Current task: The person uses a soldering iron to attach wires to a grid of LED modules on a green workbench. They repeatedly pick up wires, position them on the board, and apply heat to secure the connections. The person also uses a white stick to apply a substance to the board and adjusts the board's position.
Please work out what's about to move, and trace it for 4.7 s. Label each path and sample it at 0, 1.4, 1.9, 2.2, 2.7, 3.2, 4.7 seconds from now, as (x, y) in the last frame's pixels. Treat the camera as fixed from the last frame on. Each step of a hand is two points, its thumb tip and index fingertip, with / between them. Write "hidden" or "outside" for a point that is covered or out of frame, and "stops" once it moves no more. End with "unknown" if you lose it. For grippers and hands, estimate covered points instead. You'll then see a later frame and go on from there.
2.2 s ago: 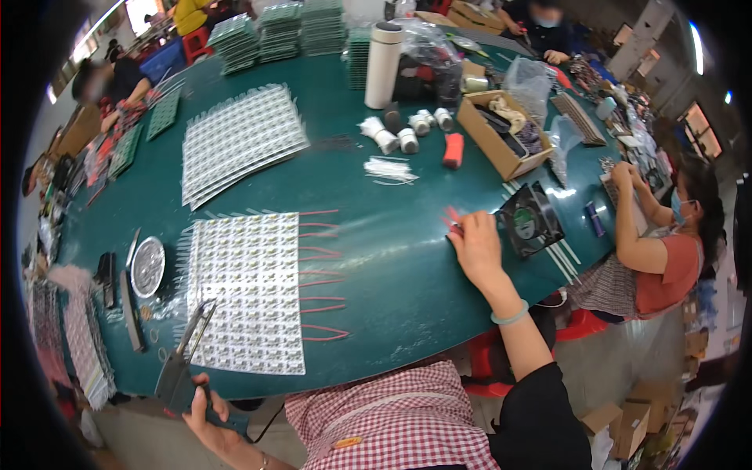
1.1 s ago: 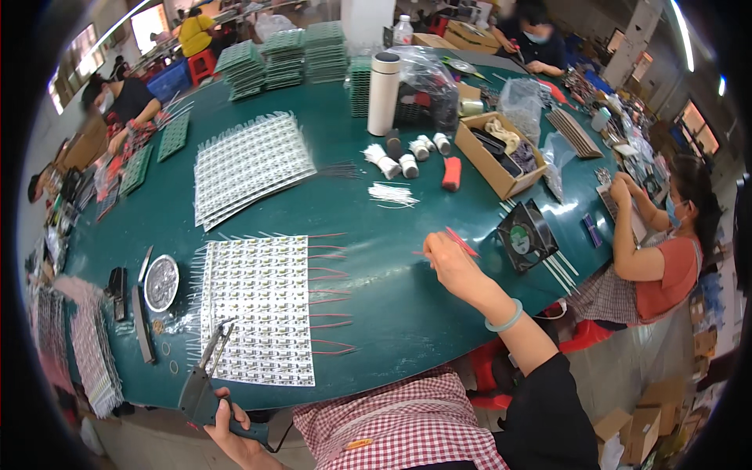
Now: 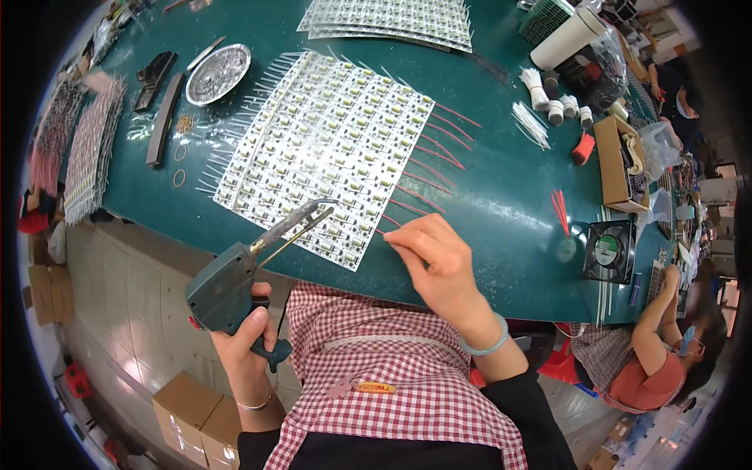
dark green soldering gun: (226, 286) (300, 332) (298, 334) (294, 338) (295, 343) (296, 349) (286, 342)
short red wires: (383, 233) (375, 246) (373, 246) (375, 250) (369, 259) stops
left hand: (259, 311)/(239, 272) (320, 346)/(313, 332) (318, 345)/(311, 328) (315, 347)/(307, 332) (315, 352)/(309, 339) (315, 355)/(309, 344) (311, 348)/(300, 332)
right hand: (398, 245)/(394, 238) (391, 260)/(381, 245) (390, 258)/(382, 246) (391, 263)/(385, 252) (382, 270)/(378, 261) (381, 271)/(376, 260) (385, 270)/(383, 264)

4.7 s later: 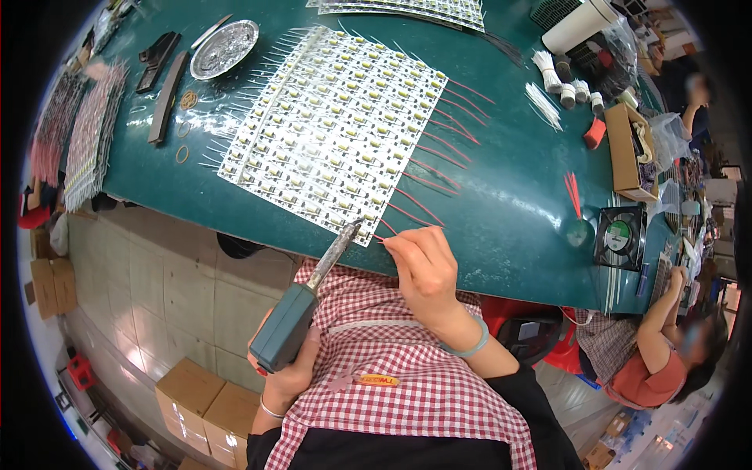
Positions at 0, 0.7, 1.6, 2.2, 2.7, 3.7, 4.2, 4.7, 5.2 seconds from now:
dark green soldering gun: (287, 324) (261, 283) (259, 206) (217, 136) (258, 115) (221, 111) (238, 99) (312, 88) (377, 108)
short red wires: (380, 239) (401, 251) stops
small bunch of white wires: (543, 106) (543, 106) (543, 106) (534, 99) (537, 97) hidden hidden (477, 87) (453, 89)
left hand: (313, 331)/(301, 314) (290, 292)/(278, 272) (296, 231)/(270, 188) (258, 164)/(234, 122) (294, 142)/(272, 102) (274, 153)/(255, 122) (284, 129)/(264, 93) (361, 117)/(333, 87) (402, 129)/(387, 116)
right hand: (393, 249)/(391, 241) (566, 195)/(570, 183) (446, 376)/(431, 357) (538, 113)/(539, 106) (542, 110)/(543, 105) (512, 119)/(508, 114) (529, 129)/(529, 124) (493, 102)/(487, 92) (462, 108)/(459, 94)

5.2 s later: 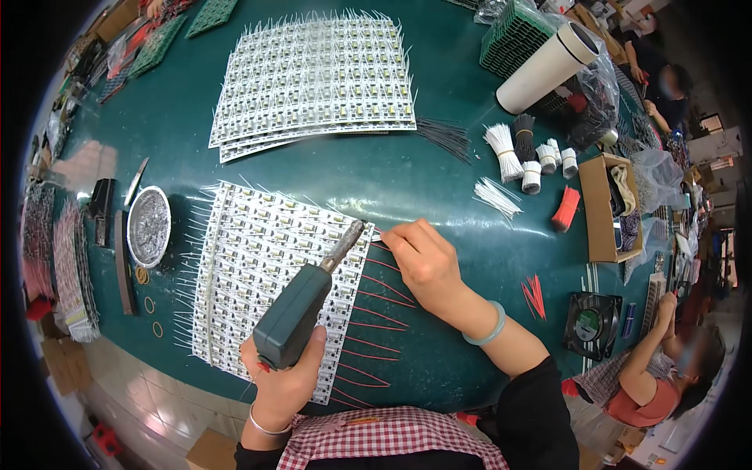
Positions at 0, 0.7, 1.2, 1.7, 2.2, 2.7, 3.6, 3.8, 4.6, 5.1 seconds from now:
dark green soldering gun: (294, 313) (311, 310) (305, 312) (285, 317) (118, 319) (120, 335) (149, 338) (154, 334) (230, 326) (290, 328)
small bunch of white wires: (380, 234) (381, 233) (381, 232) (381, 234) (391, 236) (418, 248) hidden hidden (379, 255) (369, 252)
left hand: (322, 332)/(306, 317) (327, 324)/(317, 322) (322, 325)/(313, 316) (314, 328)/(292, 317) (138, 323)/(131, 315) (153, 340)/(146, 332) (193, 352)/(170, 327) (197, 349)/(172, 326) (276, 354)/(242, 309) (316, 352)/(296, 326)
right hand: (396, 247)/(388, 237) (393, 249)/(389, 237) (393, 249)/(388, 236) (394, 249)/(387, 236) (388, 253)/(383, 239) (423, 252)/(418, 244) (443, 239)/(442, 230) (436, 238)/(436, 229) (390, 257)/(385, 250) (391, 263)/(382, 250)

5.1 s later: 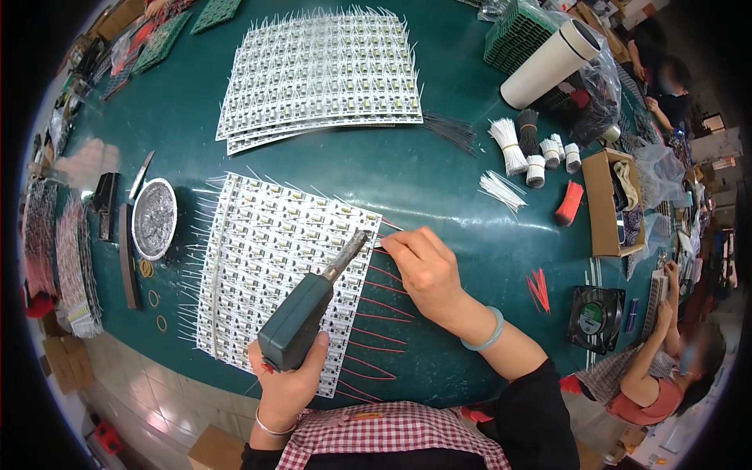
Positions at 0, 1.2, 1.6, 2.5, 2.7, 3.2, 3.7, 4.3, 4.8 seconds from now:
dark green soldering gun: (297, 318) (304, 322) (312, 319) (297, 332) (301, 336) (306, 335) (296, 342) (294, 352) (302, 350)
small bunch of white wires: (378, 241) (379, 240) (380, 240) (378, 252) (374, 256) (375, 253) (374, 255) (371, 269) (370, 269)
left hand: (323, 343)/(303, 317) (327, 336)/(313, 324) (330, 332)/(320, 323) (322, 344)/(306, 330) (323, 350)/(310, 337) (325, 347)/(315, 338) (318, 354)/(307, 338) (315, 364)/(304, 350) (320, 362)/(312, 354)
right hand: (399, 254)/(389, 241) (397, 257)/(388, 239) (397, 258)/(388, 240) (396, 268)/(389, 253) (392, 271)/(385, 257) (392, 271)/(384, 256) (392, 271)/(384, 256) (387, 286)/(381, 272) (388, 285)/(380, 272)

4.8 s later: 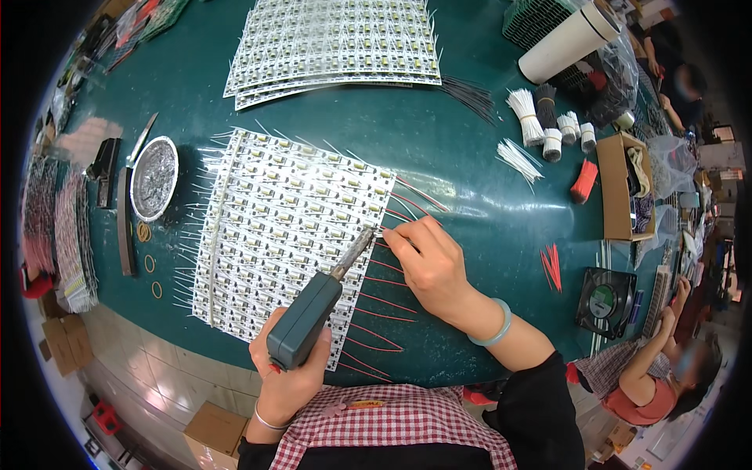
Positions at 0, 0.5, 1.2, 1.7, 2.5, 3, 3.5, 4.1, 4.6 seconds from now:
dark green soldering gun: (305, 317) (301, 321) (289, 326) (292, 333) (299, 336) (292, 342) (297, 350) (298, 350) (292, 355)
small bunch of white wires: (382, 231) (382, 232) (382, 232) (379, 249) (377, 247) (378, 254) (374, 263) (374, 263) (374, 269)
left hand: (324, 331)/(316, 321) (322, 331)/(314, 324) (315, 337)/(302, 325) (315, 346)/(304, 332) (318, 346)/(309, 339) (314, 352)/(304, 341) (316, 363)/(307, 351) (315, 359)/(308, 351) (313, 366)/(304, 354)
right hand: (399, 250)/(393, 235) (400, 250)/(393, 235) (399, 250)/(392, 235) (396, 270)/(390, 253) (394, 266)/(386, 250) (394, 272)/(389, 256) (388, 282)/(383, 268) stops

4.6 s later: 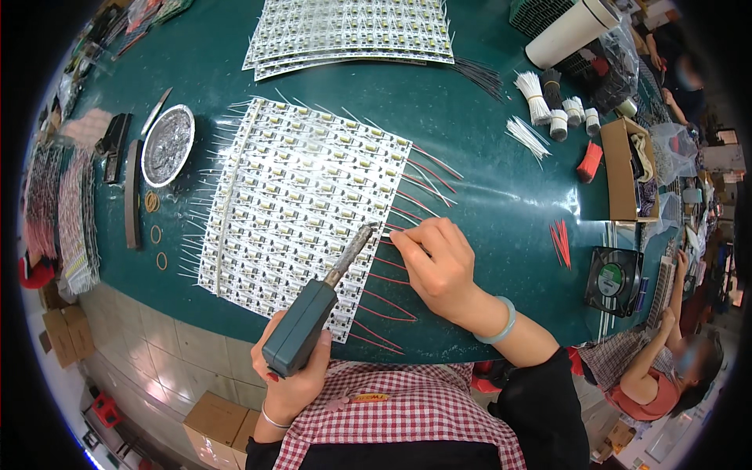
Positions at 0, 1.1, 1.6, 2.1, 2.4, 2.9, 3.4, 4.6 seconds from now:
dark green soldering gun: (302, 324) (304, 335) (308, 333) (299, 337) (295, 339) (301, 348) (308, 347) (298, 357)
small bunch of white wires: (389, 235) (383, 245) (383, 244) (384, 244) (384, 246) (380, 260) (379, 259) (376, 273)
left hand: (323, 337)/(314, 324) (322, 345)/(316, 338) (324, 340)/(318, 331) (322, 347)/(314, 336) (321, 350)/(310, 338) (324, 358)/(313, 346) (325, 357)/(316, 347) (319, 366)/(310, 356)
right hand: (403, 248)/(398, 237) (399, 257)/(391, 248) (395, 257)/(393, 248) (397, 257)/(392, 249) (398, 256)/(393, 248) (394, 270)/(388, 263) (393, 270)/(387, 264) (393, 286)/(385, 278)

